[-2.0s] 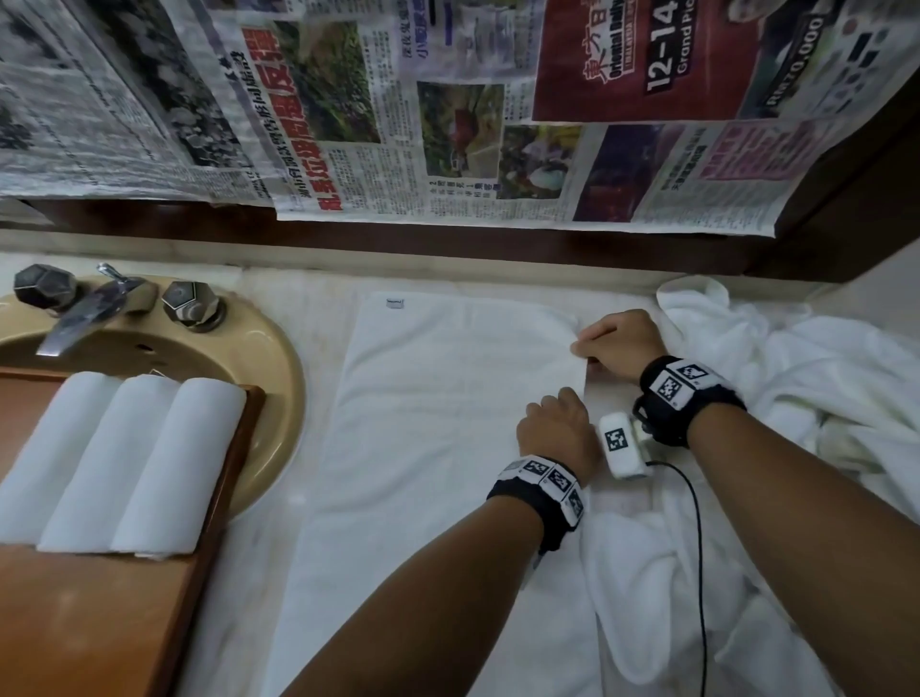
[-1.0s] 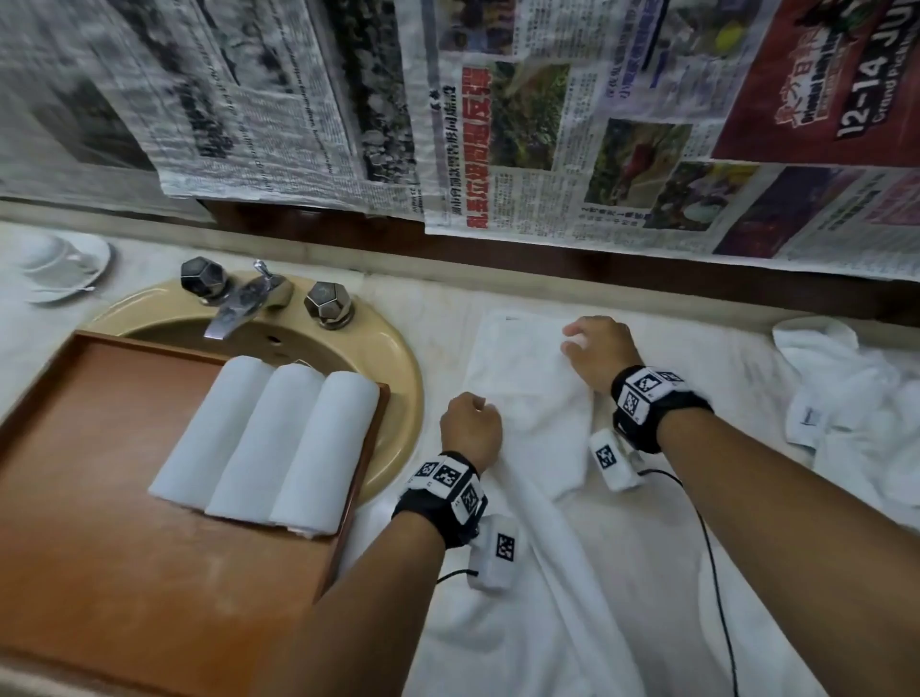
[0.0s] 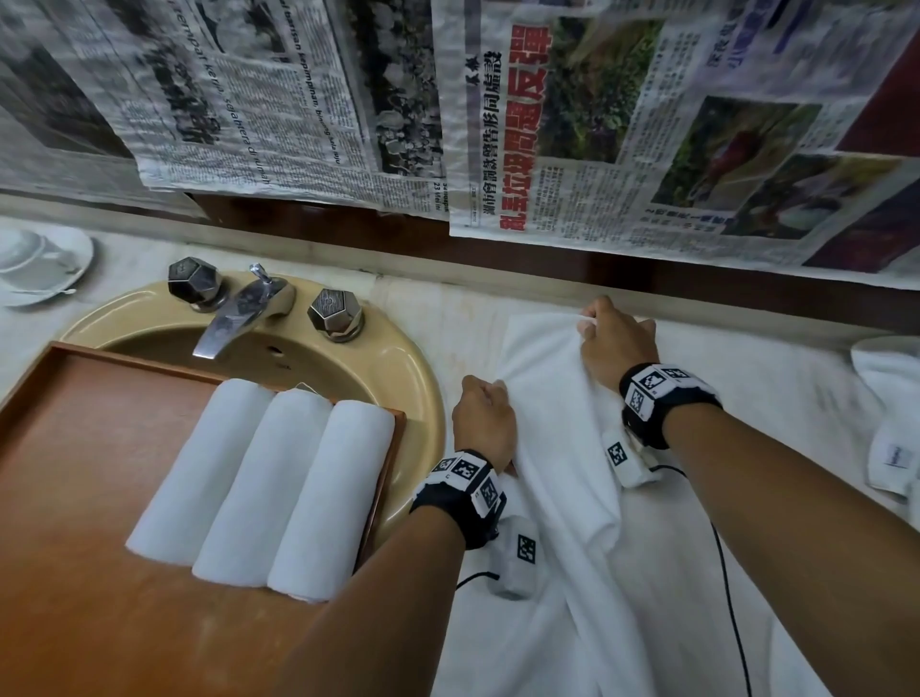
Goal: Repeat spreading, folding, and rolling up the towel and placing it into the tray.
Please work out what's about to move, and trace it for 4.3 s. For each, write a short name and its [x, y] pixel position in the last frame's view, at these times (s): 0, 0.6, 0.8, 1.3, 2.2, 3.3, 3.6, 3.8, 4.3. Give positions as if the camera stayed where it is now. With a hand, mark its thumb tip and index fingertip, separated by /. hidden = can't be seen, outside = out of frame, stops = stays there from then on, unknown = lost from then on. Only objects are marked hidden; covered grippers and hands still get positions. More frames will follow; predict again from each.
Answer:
white hand towel: [563, 496] [561, 523] [554, 556] [530, 613] [532, 627] [518, 587] [537, 585] [527, 583] [519, 536]
left hand: [495, 377]/[498, 395] [485, 375]/[487, 388] [489, 430]/[481, 417] [469, 525]/[448, 509] [506, 495]/[482, 541] [451, 510]/[440, 478] [524, 503]/[511, 446] [572, 452]/[565, 397] [561, 389]/[552, 347]
right hand: [595, 324]/[589, 321] [594, 359]/[604, 336] [598, 449]/[595, 447] [579, 664]/[578, 643] [591, 575]/[572, 563] [563, 569]/[603, 513] [590, 537]/[634, 497] [555, 515]/[588, 455] [563, 534]/[583, 471]

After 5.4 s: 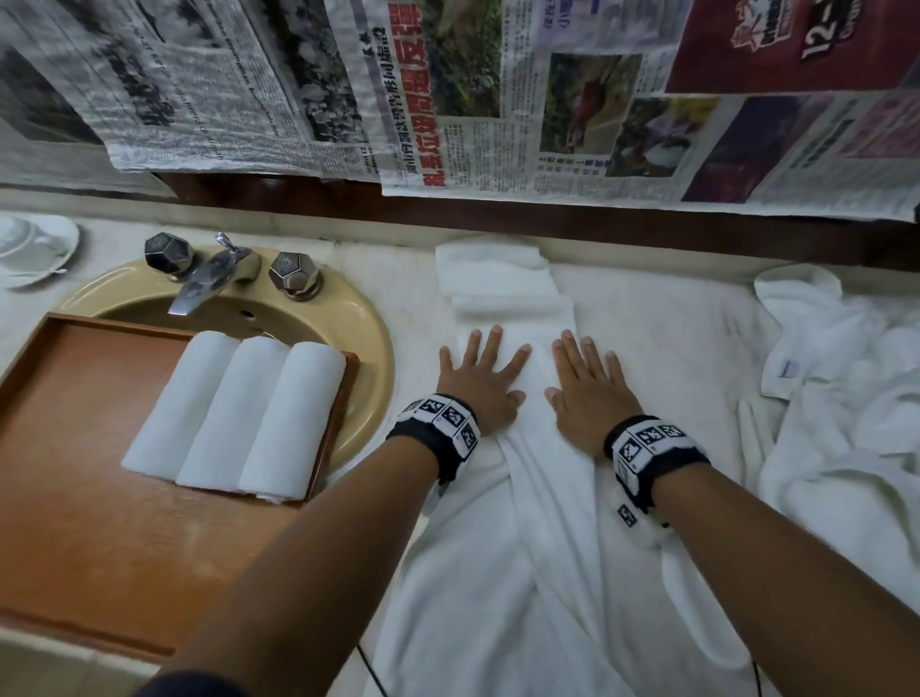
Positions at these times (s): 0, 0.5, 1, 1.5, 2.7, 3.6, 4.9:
white hand towel: [532, 467] [511, 475] [502, 495] [503, 495] [496, 499] [495, 478] [504, 443]
left hand: [520, 390]/[524, 343] [467, 429]/[445, 414] [463, 485]/[475, 487] [467, 447]/[452, 487] [472, 494]/[480, 441] [467, 408]/[459, 360] [440, 412]/[444, 389]
right hand: [552, 388]/[559, 343] [539, 452]/[542, 450] [547, 520]/[534, 504] [551, 483]/[557, 468] [517, 507]/[540, 455] [547, 466]/[585, 419] [553, 511]/[548, 506]

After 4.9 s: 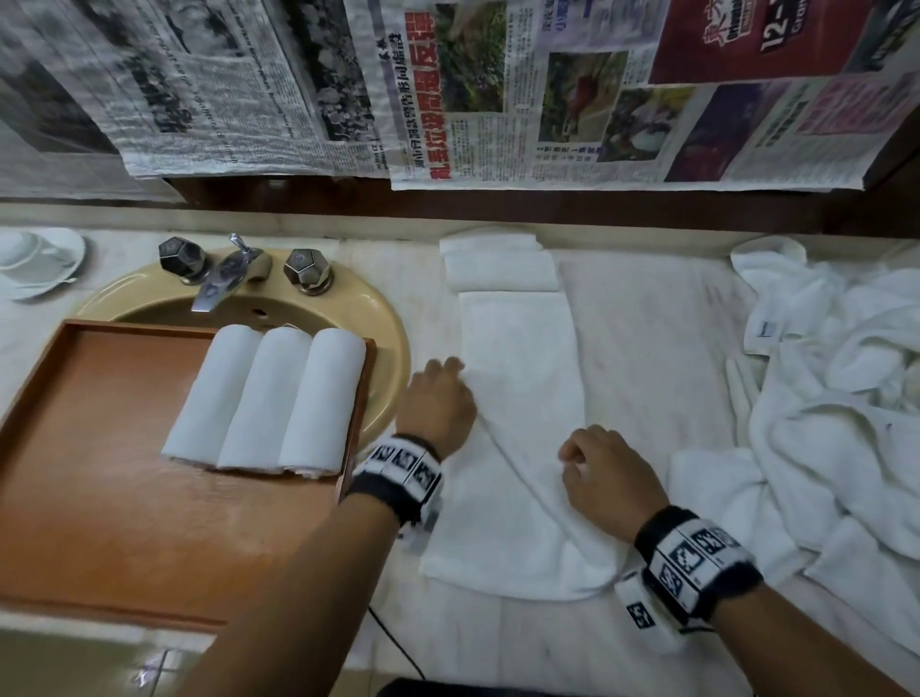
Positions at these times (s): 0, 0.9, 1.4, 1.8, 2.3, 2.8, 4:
white hand towel: [520, 410] [508, 426] [510, 431] [508, 426] [513, 423] [513, 424] [522, 365]
left hand: [460, 385]/[460, 366] [446, 441]/[456, 474] [461, 457]/[450, 477] [463, 428]/[451, 453] [489, 434]/[477, 387] [486, 383]/[465, 341] [500, 367]/[499, 327]
right hand: [571, 466]/[566, 462] [465, 538]/[461, 519] [489, 549]/[500, 534] [519, 492]/[548, 433] [533, 467]/[554, 416] [536, 437]/[566, 390] [489, 447]/[494, 391]

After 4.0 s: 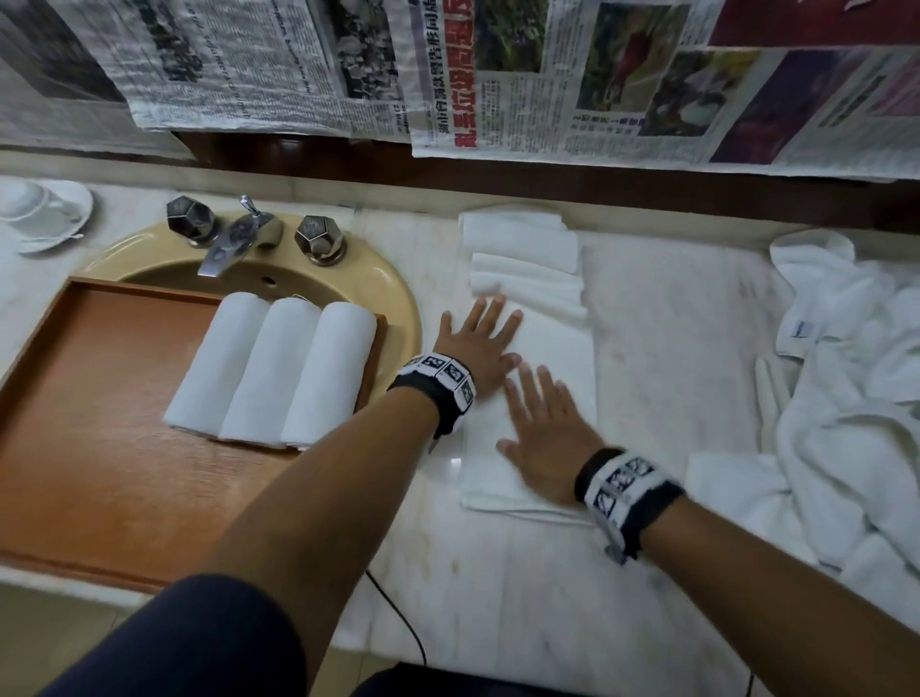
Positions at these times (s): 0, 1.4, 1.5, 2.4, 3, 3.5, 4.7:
white hand towel: [539, 352] [529, 400] [529, 393] [530, 380] [528, 371] [528, 383] [531, 361]
left hand: [515, 353]/[516, 310] [476, 526]/[481, 533] [500, 536]/[483, 534] [500, 489]/[499, 492] [510, 452]/[499, 458] [500, 522]/[491, 513] [522, 454]/[515, 441]
right hand: [499, 436]/[508, 378] [548, 540]/[547, 536] [547, 538]/[549, 537] [561, 518]/[551, 514] [563, 511]/[554, 506] [541, 501]/[537, 494] [569, 504]/[553, 493]

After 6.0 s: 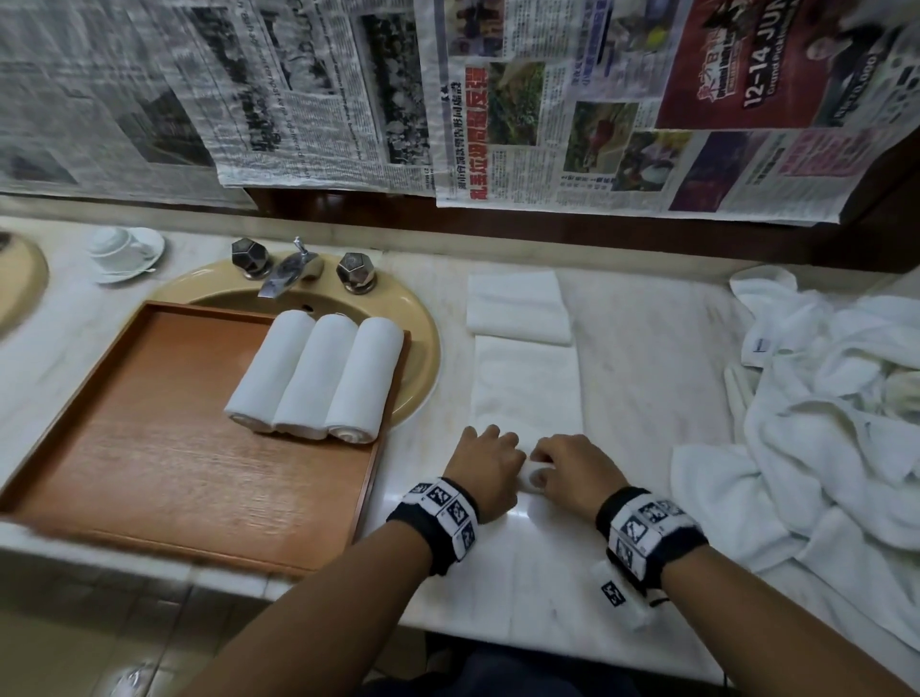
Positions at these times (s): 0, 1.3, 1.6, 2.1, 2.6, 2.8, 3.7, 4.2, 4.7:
white hand towel: [525, 385] [524, 359] [525, 358] [525, 369] [521, 397] [520, 392] [518, 362] [508, 408] [535, 404]
left hand: [504, 480]/[504, 475] [503, 464]/[514, 447] [522, 421]/[516, 416] [501, 460]/[510, 441] [519, 454]/[508, 448] [516, 453]/[506, 439] [510, 426]/[524, 408] [522, 481]/[531, 467] [530, 467]/[531, 457]
right hand: [541, 473]/[537, 468] [540, 426]/[533, 424] [543, 423]/[548, 419] [541, 439]/[538, 438] [536, 496]/[538, 465] [546, 464]/[536, 447] [564, 441]/[542, 410] [533, 391]/[523, 389] [526, 345]/[529, 314]

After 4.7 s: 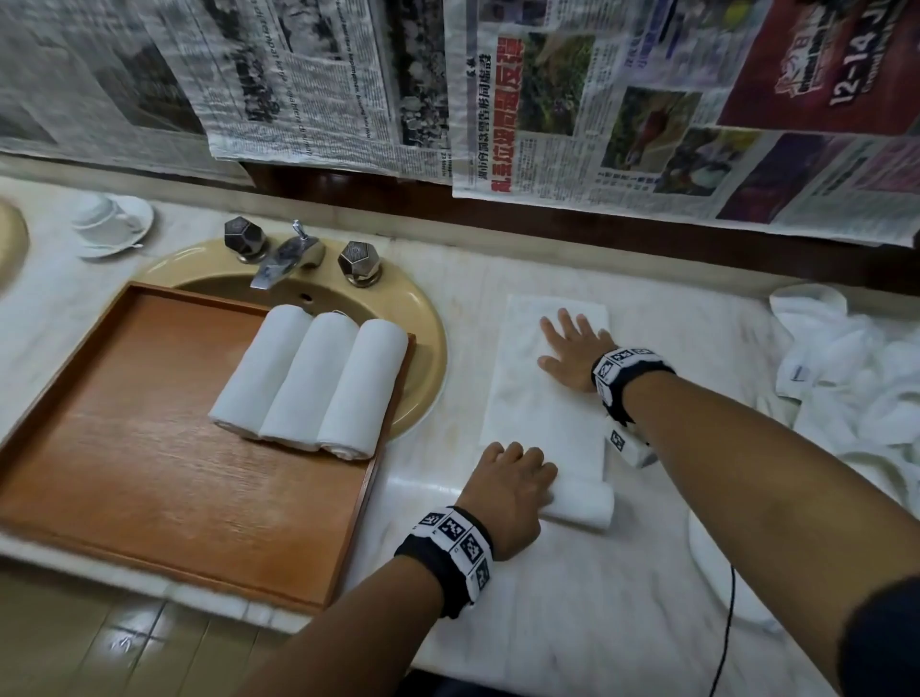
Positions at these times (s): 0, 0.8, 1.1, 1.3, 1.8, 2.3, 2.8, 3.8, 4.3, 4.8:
white hand towel: [546, 424] [565, 396] [542, 427] [541, 422] [543, 407] [550, 383] [541, 433] [548, 508] [536, 484] [539, 468]
left hand: [538, 497]/[539, 485] [544, 428]/[543, 419] [533, 488]/[534, 475] [529, 476]/[525, 474] [540, 458]/[534, 451] [543, 394]/[527, 403] [523, 479]/[527, 456] [527, 519]/[523, 506] [538, 430]/[520, 432] [523, 425]/[503, 413]
right hand: [541, 356]/[547, 321] [561, 492]/[560, 453] [555, 491]/[559, 485] [550, 479]/[552, 470] [555, 458]/[554, 449] [554, 449]/[559, 423] [546, 469]/[548, 460] [553, 500]/[538, 488] [535, 519]/[550, 465] [531, 499]/[549, 462]

